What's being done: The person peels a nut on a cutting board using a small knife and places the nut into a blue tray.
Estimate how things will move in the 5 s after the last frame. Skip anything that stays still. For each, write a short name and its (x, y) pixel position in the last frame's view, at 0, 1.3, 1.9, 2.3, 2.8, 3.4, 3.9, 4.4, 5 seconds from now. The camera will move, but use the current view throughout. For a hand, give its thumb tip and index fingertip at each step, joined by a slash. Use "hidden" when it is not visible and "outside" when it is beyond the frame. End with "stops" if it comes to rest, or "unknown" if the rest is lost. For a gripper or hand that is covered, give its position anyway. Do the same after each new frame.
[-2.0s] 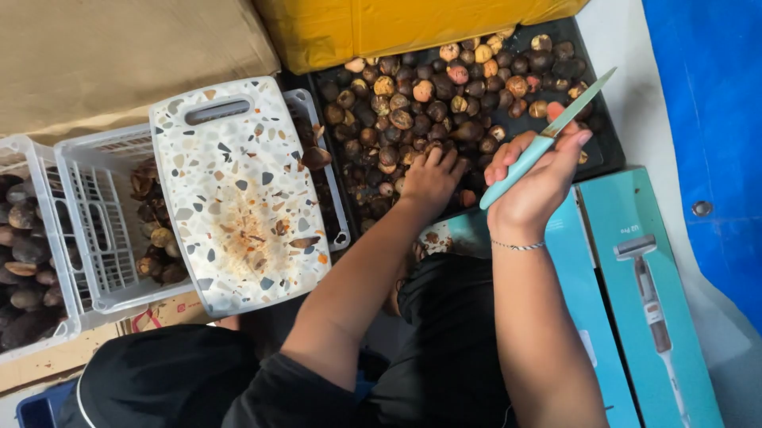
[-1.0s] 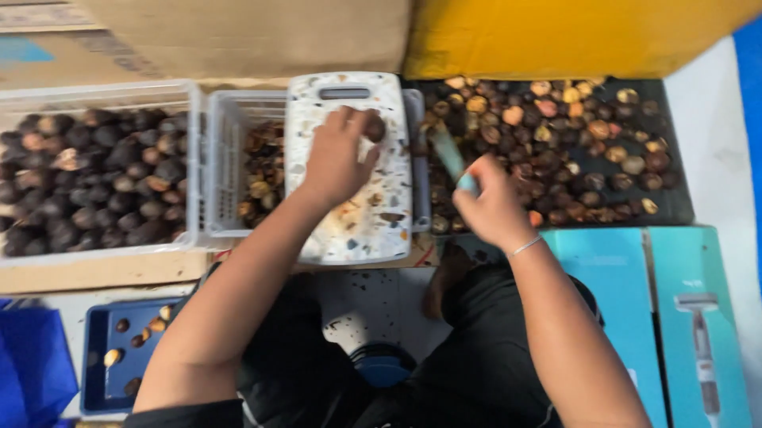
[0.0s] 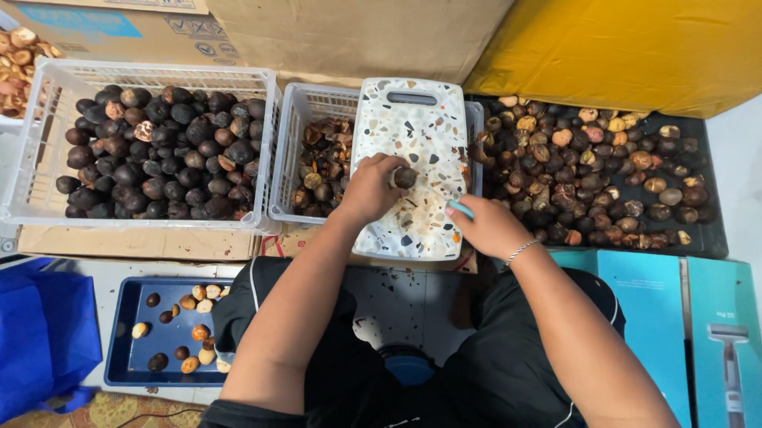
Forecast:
small knife with teal handle: (450, 203) (447, 203) (443, 199) (441, 197) (441, 198) (446, 197) (451, 193) (460, 174) (442, 176)
brown nut with pinkish flesh: (404, 177) (409, 182) (410, 183) (410, 182) (410, 183) (403, 183) (399, 173) (407, 152) (423, 161)
left hand: (402, 194)/(405, 167) (405, 202)/(409, 174) (409, 202)/(410, 174) (410, 201)/(409, 173) (407, 204)/(412, 174) (402, 200)/(402, 161) (402, 192)/(402, 169) (405, 157)/(417, 141) (439, 184)/(425, 153)
right hand: (452, 220)/(457, 225) (452, 214)/(459, 221) (446, 211)/(458, 209) (448, 207)/(457, 214) (445, 209)/(456, 210) (452, 206)/(459, 206) (449, 206)/(460, 201) (463, 185)/(466, 205) (452, 185)/(439, 158)

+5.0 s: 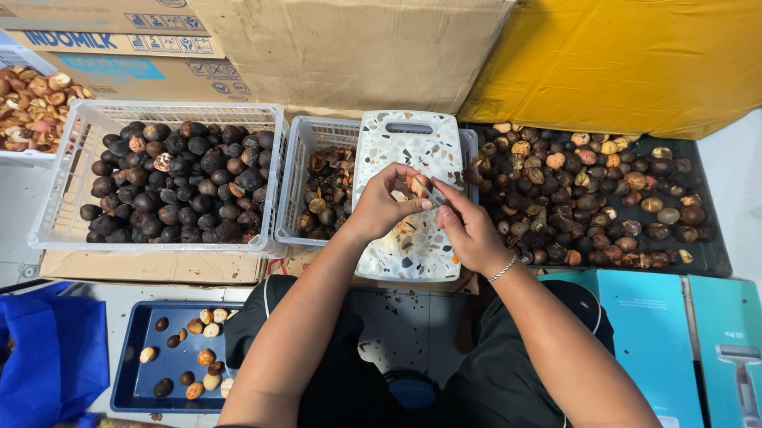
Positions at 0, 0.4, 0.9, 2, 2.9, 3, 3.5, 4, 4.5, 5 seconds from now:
small knife with teal handle: (436, 199) (441, 189) (435, 191) (436, 198) (446, 188) (458, 179) (438, 199) (436, 200) stops
left hand: (434, 206)/(420, 178) (432, 204)/(421, 176) (432, 199)/(417, 172) (424, 183)/(419, 171) (434, 191)/(428, 176) (430, 190)/(427, 176) (424, 187)/(426, 171) stops
right hand: (446, 207)/(433, 182) (452, 201)/(438, 181) (445, 210)/(433, 182) (451, 210)/(441, 179) (455, 200)/(442, 178) (465, 190)/(449, 167) (447, 209)/(437, 175) (444, 209)/(434, 175) (444, 209)/(438, 177) (444, 207)/(432, 174)

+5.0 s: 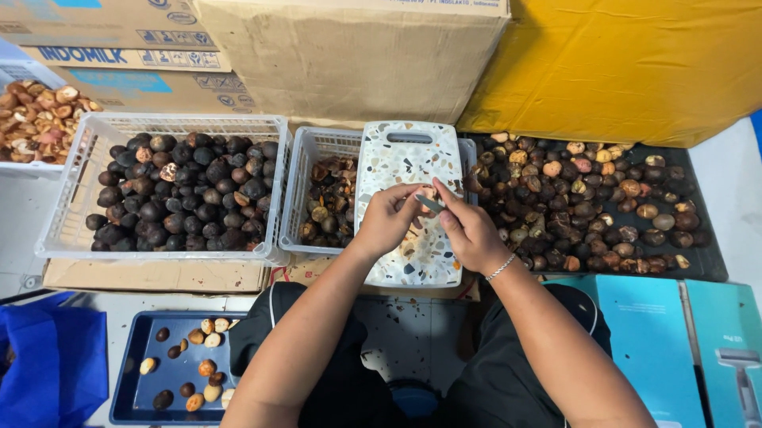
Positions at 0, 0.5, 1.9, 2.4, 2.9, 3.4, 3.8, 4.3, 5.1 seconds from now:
left hand: (423, 193)/(433, 187) (424, 197)/(432, 189) (421, 194)/(426, 183) (422, 195)/(428, 182) (424, 195)/(431, 183) (423, 193)/(426, 179) (421, 195)/(424, 181) (429, 199)/(422, 171) (428, 200)/(421, 175)

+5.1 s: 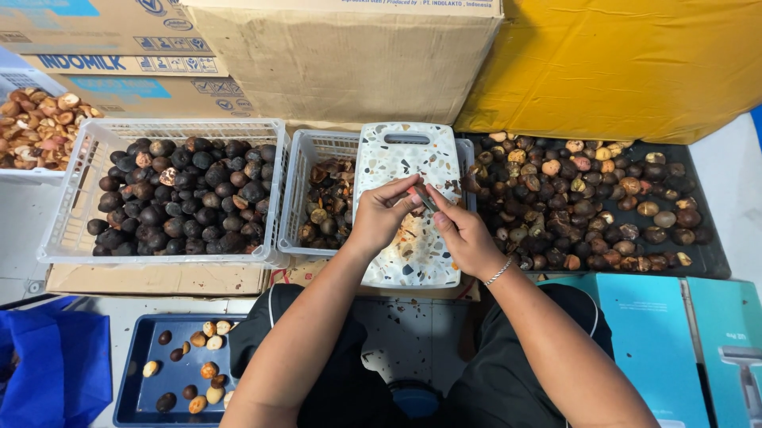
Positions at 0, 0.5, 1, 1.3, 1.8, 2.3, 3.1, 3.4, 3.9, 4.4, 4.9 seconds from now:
small knife with teal handle: (430, 203) (430, 203) (430, 203) (431, 199) (430, 202) (429, 203) (443, 199) (431, 214) (439, 202) (460, 207) (461, 206)
brown nut with pinkish flesh: (417, 191) (417, 192) (418, 191) (420, 200) (420, 193) (420, 193) (412, 186) (420, 192) (420, 194) (430, 212) (430, 208)
left hand: (424, 200)/(417, 174) (423, 198)/(412, 168) (424, 201)/(417, 172) (426, 202)/(420, 174) (425, 201)/(419, 171) (424, 209)/(414, 169) (412, 199)/(408, 171) (418, 214)/(415, 181) (424, 211)/(412, 170) (429, 226)/(435, 192) (424, 221)/(434, 194)
right hand: (443, 218)/(431, 192) (441, 216)/(432, 191) (442, 217)/(432, 190) (442, 208)/(430, 184) (443, 216)/(432, 193) (442, 217)/(430, 190) (452, 209)/(450, 178) (435, 222)/(429, 189) (442, 217)/(436, 188) (438, 206)/(440, 203) (442, 204)/(441, 201)

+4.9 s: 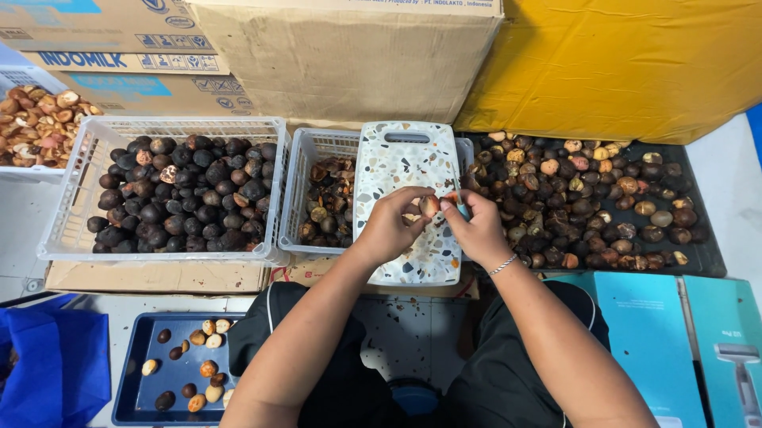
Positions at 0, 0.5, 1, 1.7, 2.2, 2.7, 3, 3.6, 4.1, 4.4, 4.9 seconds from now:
small knife with teal handle: (461, 204) (460, 205) (478, 194) (434, 202) (440, 196) (434, 202) (434, 197) (428, 200) (427, 199) (436, 194) (431, 198)
brown nut with pinkish flesh: (430, 206) (430, 203) (426, 197) (421, 198) (424, 195) (421, 194) (422, 191) (418, 185) (419, 189) (428, 197) (423, 191)
left hand: (424, 219)/(434, 192) (435, 213)/(432, 190) (436, 216)/(423, 185) (434, 212)/(419, 183) (435, 210)/(423, 179) (431, 210)/(415, 169) (431, 208)/(416, 167) (422, 202)/(416, 174) (428, 206)/(418, 175) (434, 210)/(426, 179) (424, 204)/(417, 169)
right hand: (442, 202)/(441, 199) (445, 207)/(444, 204) (466, 202)/(467, 186) (445, 215)/(430, 194) (450, 207)/(438, 186) (443, 213)/(432, 191) (444, 211)/(435, 190) (441, 212)/(431, 184) (442, 213)/(429, 187) (446, 207)/(434, 186) (443, 213)/(432, 186)

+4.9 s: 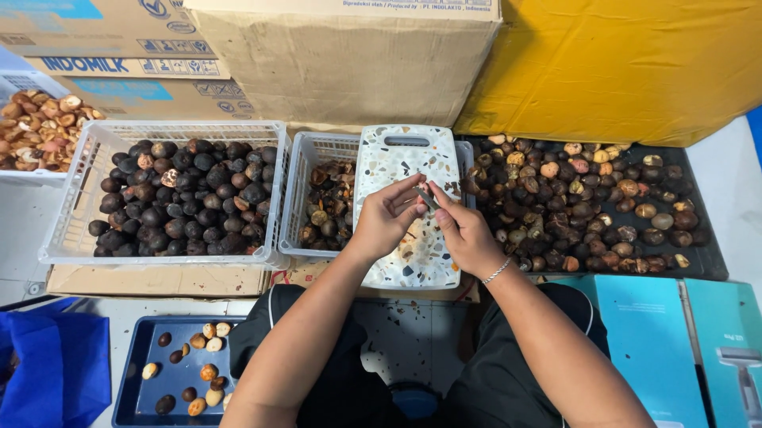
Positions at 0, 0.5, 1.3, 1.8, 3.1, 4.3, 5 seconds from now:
left hand: (423, 206)/(416, 172) (428, 210)/(420, 174) (427, 204)/(425, 180) (427, 205)/(415, 168) (429, 212)/(420, 172) (432, 206)/(422, 198) (427, 200)/(419, 196)
right hand: (443, 215)/(432, 188) (447, 198)/(436, 178) (436, 210)/(434, 178) (439, 209)/(437, 182) (441, 205)/(435, 183) (446, 201)/(437, 178) (439, 218)/(436, 191)

